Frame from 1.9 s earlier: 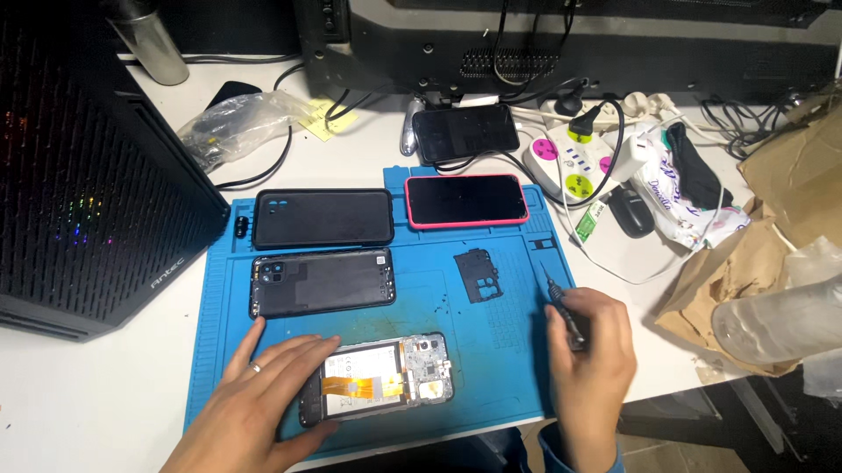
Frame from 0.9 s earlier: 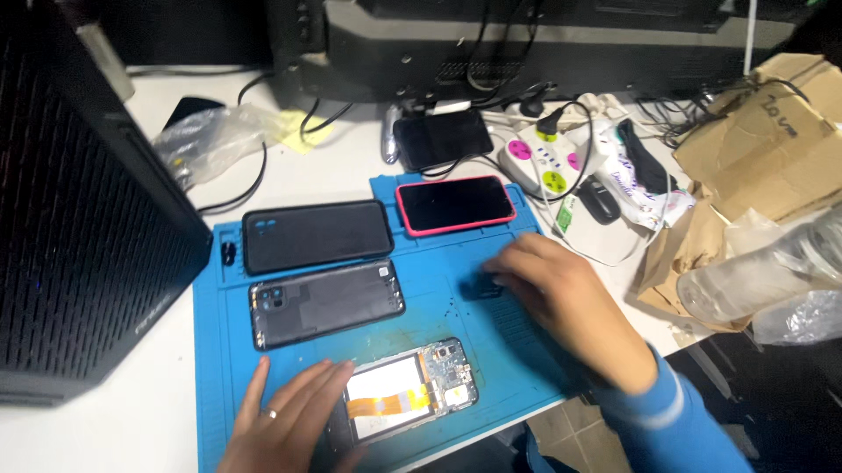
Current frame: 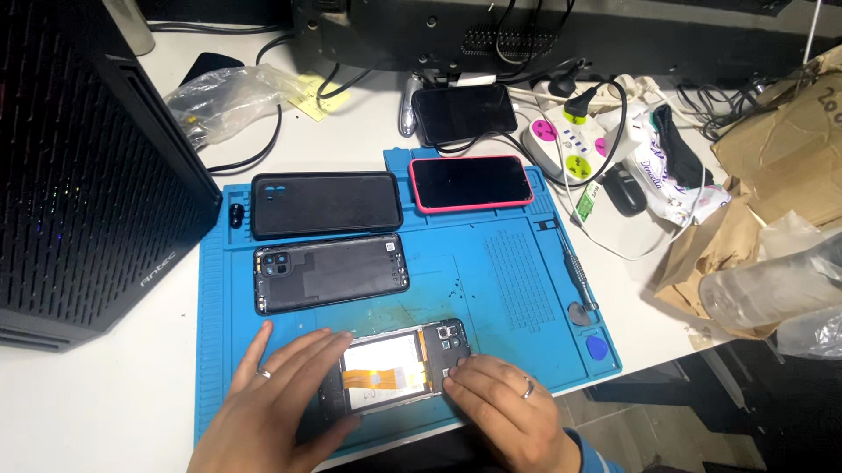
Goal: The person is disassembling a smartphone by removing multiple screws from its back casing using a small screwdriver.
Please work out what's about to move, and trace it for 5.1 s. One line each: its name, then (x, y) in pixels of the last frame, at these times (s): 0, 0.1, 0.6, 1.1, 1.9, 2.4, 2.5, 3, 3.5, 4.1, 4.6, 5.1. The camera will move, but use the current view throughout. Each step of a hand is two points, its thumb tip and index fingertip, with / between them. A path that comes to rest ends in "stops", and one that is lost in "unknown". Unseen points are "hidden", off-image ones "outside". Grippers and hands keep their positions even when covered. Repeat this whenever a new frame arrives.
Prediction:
small precision screwdriver: (576, 273) (576, 273) (576, 273) (576, 273) (576, 273) (584, 264) (596, 264) (581, 301) (581, 305) (574, 305) stops
left hand: (356, 421)/(350, 339) (355, 423)/(351, 341) (441, 449)/(450, 375) (440, 436)/(455, 382) (425, 430)/(440, 388) (417, 425)/(425, 396) (414, 419)/(413, 391) (419, 327)/(413, 338) (441, 306)/(424, 329) (432, 325)/(423, 333) (428, 328)/(419, 336) (426, 327)/(422, 336)
right hand: (473, 415)/(448, 384) (475, 419)/(447, 385) (469, 393)/(459, 379) (459, 389)/(460, 352) (593, 298)/(599, 287) (585, 275)/(599, 281) (598, 276)/(607, 276) (572, 306)/(585, 296) (575, 312)/(586, 301) (570, 310)/(580, 298) stops

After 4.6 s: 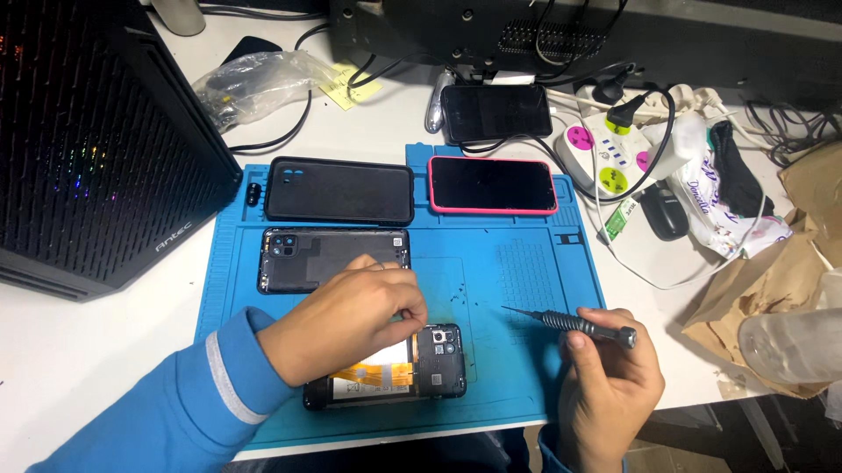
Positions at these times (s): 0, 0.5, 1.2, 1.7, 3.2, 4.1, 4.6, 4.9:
left hand: (422, 327)/(412, 334) (420, 325)/(417, 334) (411, 322)/(415, 327) (412, 333)/(414, 343) (445, 303)/(441, 300) (430, 323)/(430, 327) (427, 322)/(429, 329) (422, 320)/(428, 324)

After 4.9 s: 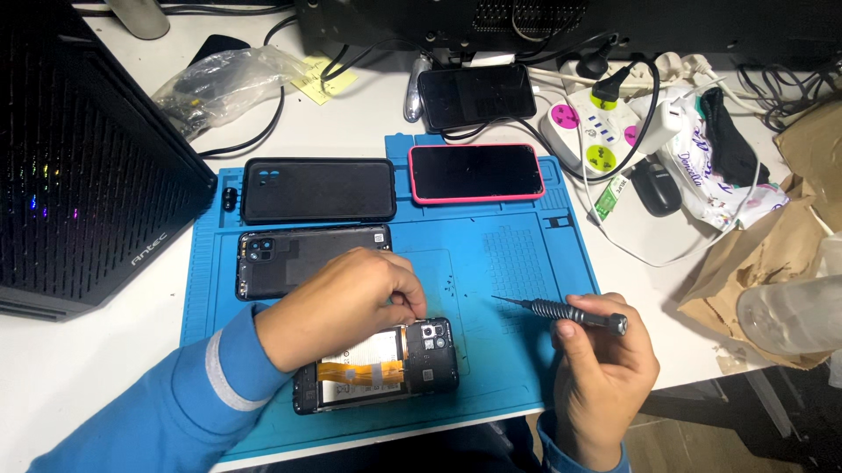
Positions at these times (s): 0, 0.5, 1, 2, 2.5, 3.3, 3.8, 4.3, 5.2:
left hand: (409, 316)/(416, 319) (422, 290)/(415, 302) (434, 275)/(428, 297) (429, 318)/(414, 325) (431, 320)/(413, 329) (399, 312)/(416, 333) (400, 316)/(413, 337) (413, 291)/(407, 307) (441, 278)/(435, 299)

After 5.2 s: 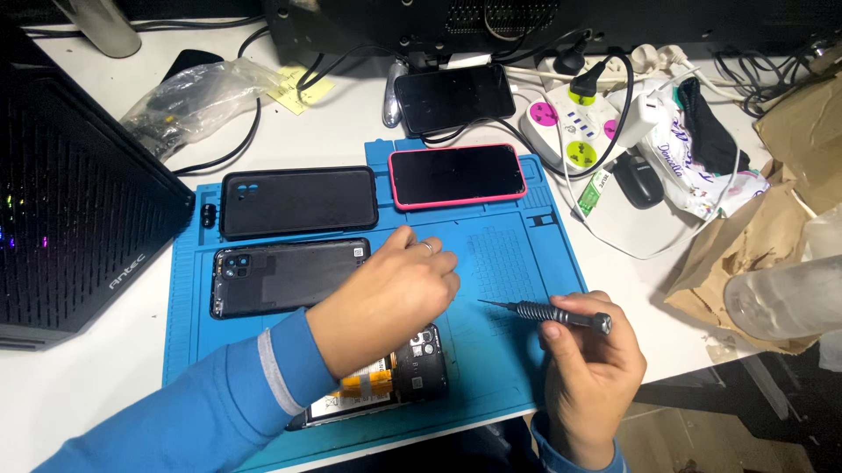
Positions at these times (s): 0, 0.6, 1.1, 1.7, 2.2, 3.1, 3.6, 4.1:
left hand: (426, 283)/(421, 305) (429, 323)/(415, 331) (433, 322)/(419, 333) (426, 328)/(425, 330) (422, 330)/(426, 333) (418, 303)/(420, 304) (451, 294)/(433, 307) (424, 326)/(419, 334)

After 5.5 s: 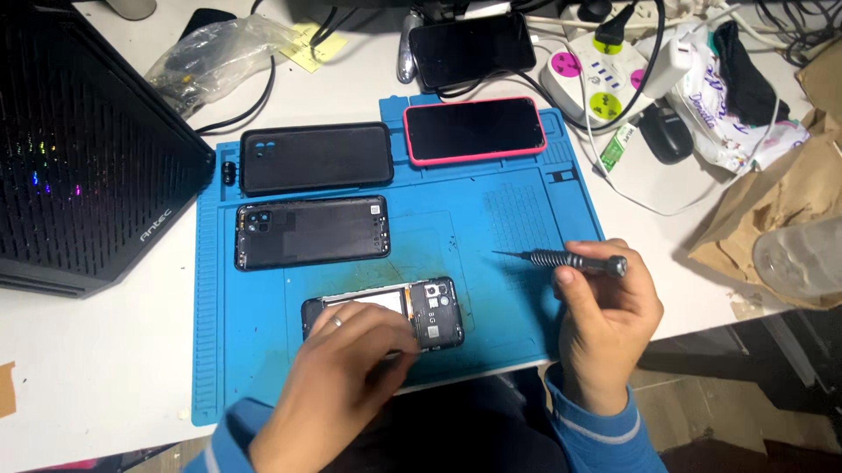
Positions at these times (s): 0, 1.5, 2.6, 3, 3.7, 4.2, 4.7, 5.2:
left hand: (408, 356)/(413, 355) (406, 358)/(407, 334) (435, 236)/(431, 242) (443, 234)/(431, 249) (420, 252)/(422, 249) (416, 345)/(417, 351) (433, 346)/(429, 357) (437, 349)/(433, 346)

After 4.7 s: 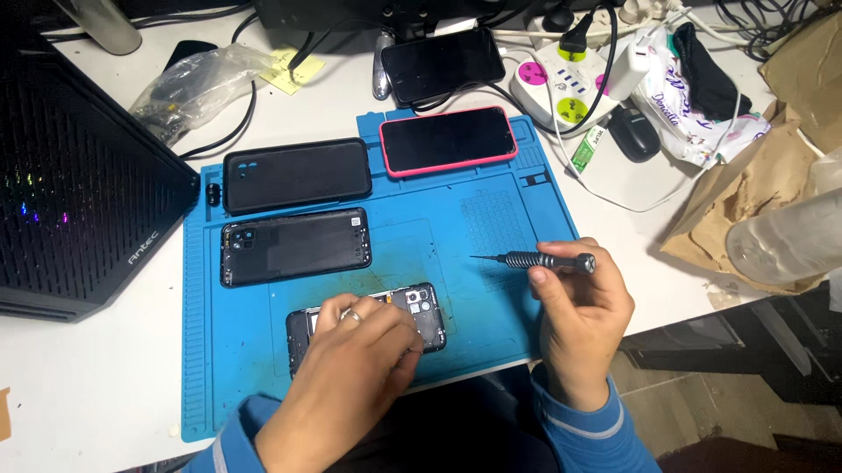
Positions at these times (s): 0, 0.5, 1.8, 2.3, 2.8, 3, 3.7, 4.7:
left hand: (413, 349)/(408, 360) (416, 351)/(412, 349) (419, 353)/(414, 342) (419, 354)/(414, 339) (420, 353)/(417, 339) (418, 355)/(414, 338) stops

